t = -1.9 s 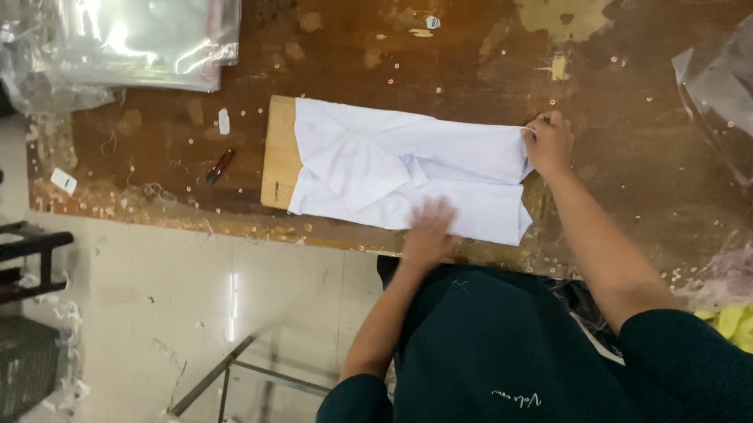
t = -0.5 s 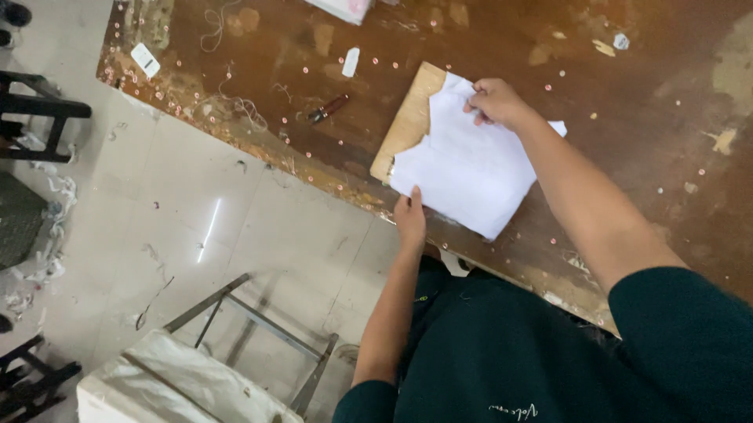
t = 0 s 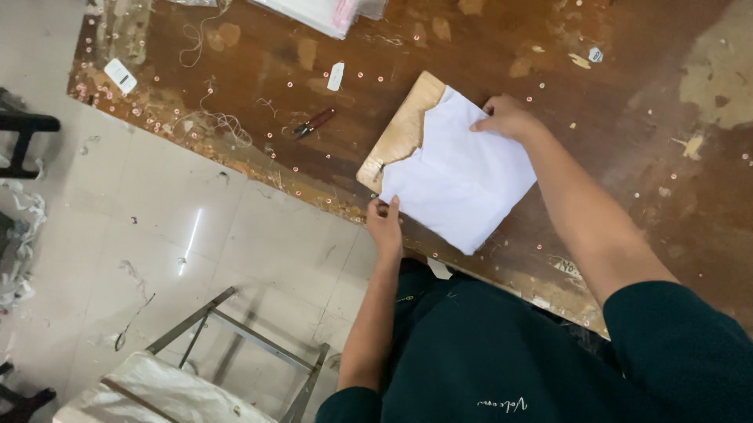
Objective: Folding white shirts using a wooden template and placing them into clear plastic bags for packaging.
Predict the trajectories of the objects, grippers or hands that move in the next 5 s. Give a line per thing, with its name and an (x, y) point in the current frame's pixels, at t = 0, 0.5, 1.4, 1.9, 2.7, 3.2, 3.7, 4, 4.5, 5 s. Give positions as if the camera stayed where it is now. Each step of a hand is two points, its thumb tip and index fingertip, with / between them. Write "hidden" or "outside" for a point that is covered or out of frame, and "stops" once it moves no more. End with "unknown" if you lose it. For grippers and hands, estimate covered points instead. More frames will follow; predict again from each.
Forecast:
white shirt: (459, 170) (501, 163) (487, 162) (492, 165) (496, 163) (499, 163) (511, 159) (515, 160) (512, 154) (513, 161)
wooden folding board: (439, 156) (493, 174) (478, 169) (480, 172) (479, 172) (484, 171) (491, 169) (496, 171) (609, 265) (667, 226)
left hand: (393, 195)/(383, 198) (446, 246)/(452, 238) (457, 222)/(438, 212) (485, 234)/(470, 233) (505, 231)/(481, 227) (476, 234)/(467, 240) (484, 212)/(488, 194) (495, 216)/(502, 195) (512, 249)/(520, 208) (503, 245)/(498, 219)
right hand: (474, 125)/(482, 115) (566, 140)/(565, 135) (550, 182)/(558, 177) (555, 173)/(563, 165) (563, 171)/(562, 175) (598, 176)/(593, 176) (526, 228)/(518, 231) (546, 223)/(539, 227) (639, 324)/(640, 325) (600, 187)/(612, 173)

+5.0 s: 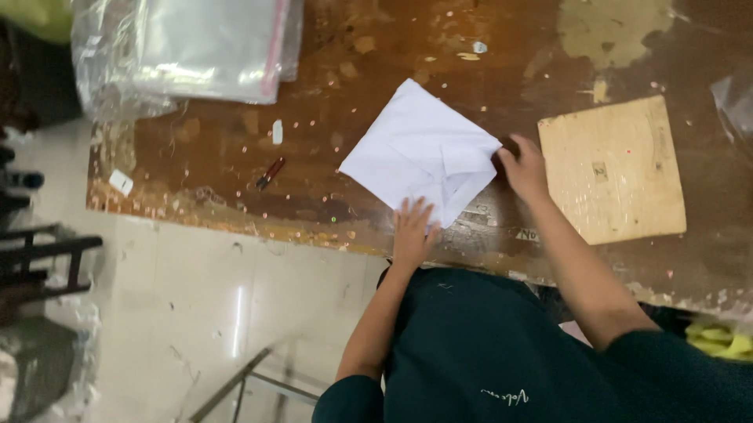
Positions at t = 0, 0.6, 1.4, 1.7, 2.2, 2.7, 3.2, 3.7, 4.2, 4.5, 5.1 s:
white shirt: (419, 153) (434, 176) (432, 171) (421, 162) (415, 145) (451, 168) (519, 218) (529, 215) (510, 217) (490, 233) (488, 174)
clear plastic bag: hidden hidden hidden hidden (198, 5) (327, 92) (390, 158) (396, 152) (409, 146) (469, 142) (488, 164)
left hand: (437, 227)/(426, 206) (427, 219)/(409, 223) (402, 187)/(408, 176) (285, 88)/(284, 84) (251, 56)/(249, 53) (354, 148)/(352, 147) (432, 218)/(435, 197) (452, 209)/(458, 185) (456, 184)/(470, 173) (470, 209)/(488, 214) (499, 280)/(519, 277)
right hand: (503, 152)/(513, 137) (474, 177)/(487, 165) (428, 178)/(437, 182) (417, 168)/(424, 176) (408, 147)/(418, 163) (446, 171)/(456, 181) (511, 222)/(518, 228) (522, 238)/(527, 231) (508, 254)/(508, 242) (495, 258)/(494, 247) (473, 207)/(483, 199)

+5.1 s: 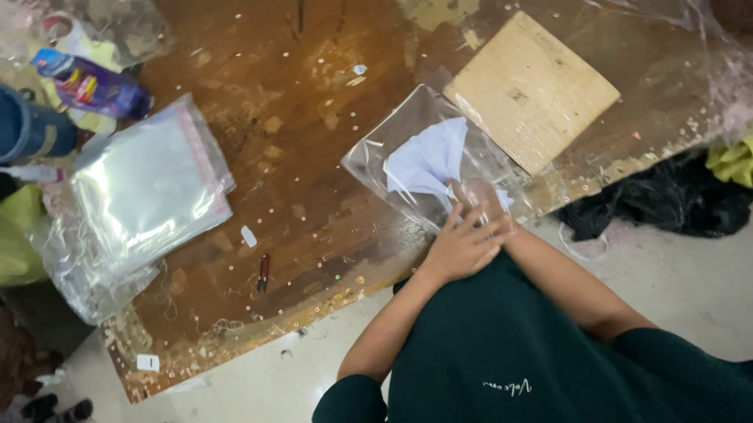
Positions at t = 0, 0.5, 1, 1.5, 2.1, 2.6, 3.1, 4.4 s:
white shirt: (435, 165) (426, 157) (427, 171) (398, 120) (372, 123) (386, 135) (384, 145) (374, 148)
clear plastic bag: (426, 159) (423, 163) (430, 171) (399, 122) (375, 128) (391, 141) (390, 151) (377, 152)
left hand: (497, 246)/(511, 232) (467, 228)/(461, 199) (420, 219)/(399, 218) (446, 157)/(435, 133) (380, 217)/(351, 198) (398, 230)/(397, 227) (388, 232)/(398, 232) (361, 240)/(361, 238)
right hand: (442, 198)/(446, 187) (432, 195)/(427, 175) (466, 193)/(471, 165) (419, 183)/(405, 182) (448, 174)/(454, 151) (424, 228)/(417, 221) (403, 245)/(403, 242) (466, 196)/(454, 190)

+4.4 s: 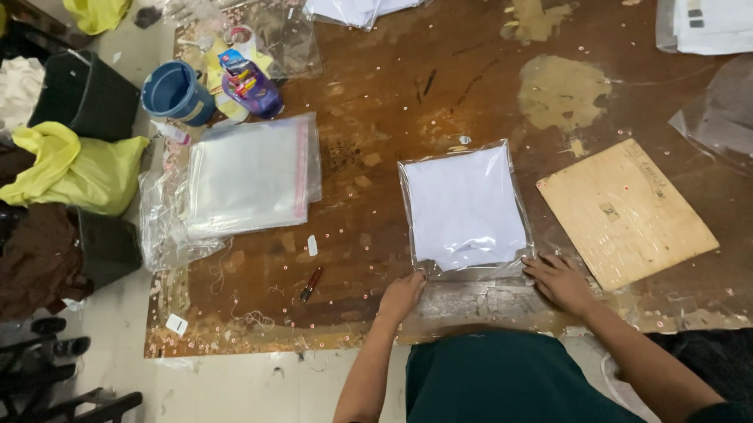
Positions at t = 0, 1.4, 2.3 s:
white shirt: (464, 208) (456, 237) outside
clear plastic bag: (465, 211) (456, 237) outside
left hand: (422, 285)/(421, 283) (418, 275)/(436, 277) (477, 279)/(470, 264)
right hand: (535, 282)/(523, 272) (488, 287)/(466, 276) (493, 296)/(484, 274)

